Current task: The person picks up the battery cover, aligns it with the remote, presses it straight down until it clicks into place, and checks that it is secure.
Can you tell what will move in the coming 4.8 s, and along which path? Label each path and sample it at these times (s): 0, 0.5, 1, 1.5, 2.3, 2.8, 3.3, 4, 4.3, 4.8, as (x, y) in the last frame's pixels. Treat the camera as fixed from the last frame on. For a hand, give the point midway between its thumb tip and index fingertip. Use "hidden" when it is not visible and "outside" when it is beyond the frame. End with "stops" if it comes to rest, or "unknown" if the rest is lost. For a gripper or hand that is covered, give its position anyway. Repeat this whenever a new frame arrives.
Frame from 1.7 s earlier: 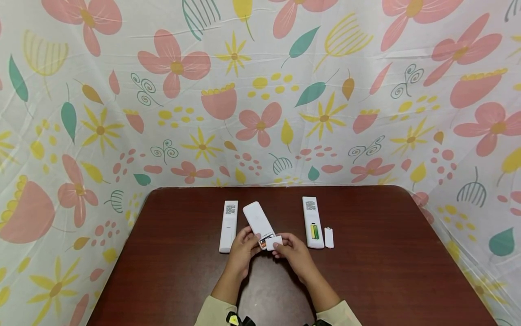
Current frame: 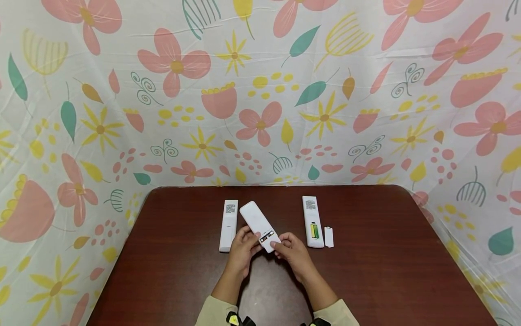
short rounded white remote: (258, 225) (260, 224) (262, 225) (264, 225) (264, 224) (267, 225) stops

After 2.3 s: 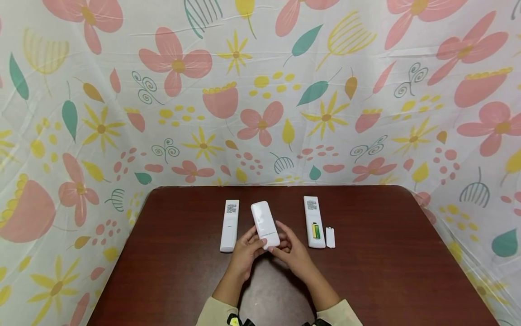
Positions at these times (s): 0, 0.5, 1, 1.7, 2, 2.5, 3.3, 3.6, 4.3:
right hand: (281, 235) (280, 237) (280, 237) (281, 238) (280, 238) (280, 238) (280, 238) (283, 233) (288, 226)

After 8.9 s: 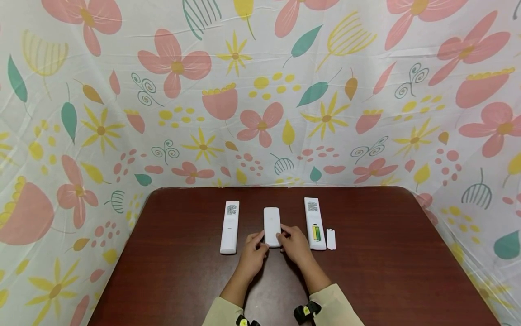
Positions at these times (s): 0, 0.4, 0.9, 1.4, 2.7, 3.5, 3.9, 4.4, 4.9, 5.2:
left hand: (274, 236) (274, 237) (274, 237) (273, 237) (270, 236) (273, 234) (277, 233) (282, 233) (288, 237) (291, 239)
right hand: (287, 229) (287, 229) (287, 229) (287, 229) (288, 232) (287, 232) (293, 229) (303, 228) (311, 227) (316, 226)

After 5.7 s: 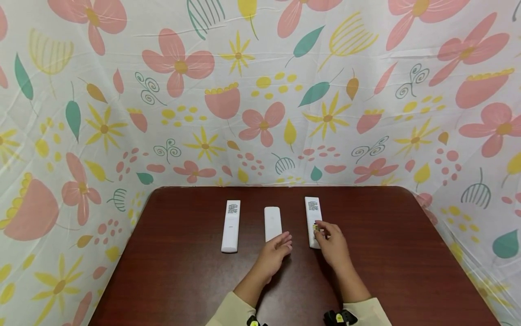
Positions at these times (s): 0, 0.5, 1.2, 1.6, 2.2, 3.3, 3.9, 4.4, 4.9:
left hand: (298, 239) (303, 241) (309, 243) (311, 243) (316, 243) (318, 242) (316, 240) (315, 237) (319, 236)
right hand: (325, 226) (333, 226) (340, 230) (340, 231) (339, 231) (336, 233) stops

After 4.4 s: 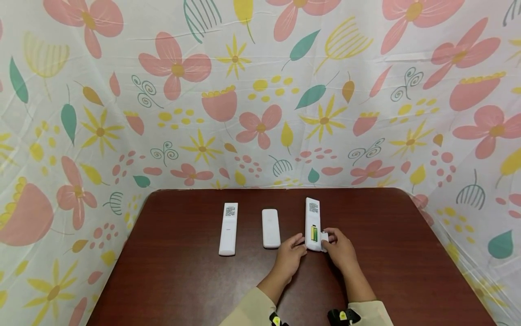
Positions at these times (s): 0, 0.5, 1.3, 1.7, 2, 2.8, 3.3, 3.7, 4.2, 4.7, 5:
long white remote with green-yellow batteries: (313, 225) (313, 225) (313, 226) (313, 225) (313, 226) (312, 222) (310, 225) (306, 223) (301, 221) (297, 218) (293, 218)
narrow white battery cover with tabs: (325, 239) (325, 239) (324, 240) (324, 240) (324, 240) (325, 241) (326, 240) (325, 239) (318, 237) (315, 235) (309, 233)
left hand: (313, 240) (316, 238) (318, 238) (318, 239) (318, 239) (316, 239) (314, 242) (310, 241) (305, 240) (300, 237) (297, 236)
right hand: (332, 236) (333, 237) (332, 236) (332, 236) (332, 236) (334, 235) (334, 234) (334, 234) (328, 231) (323, 227) (318, 226)

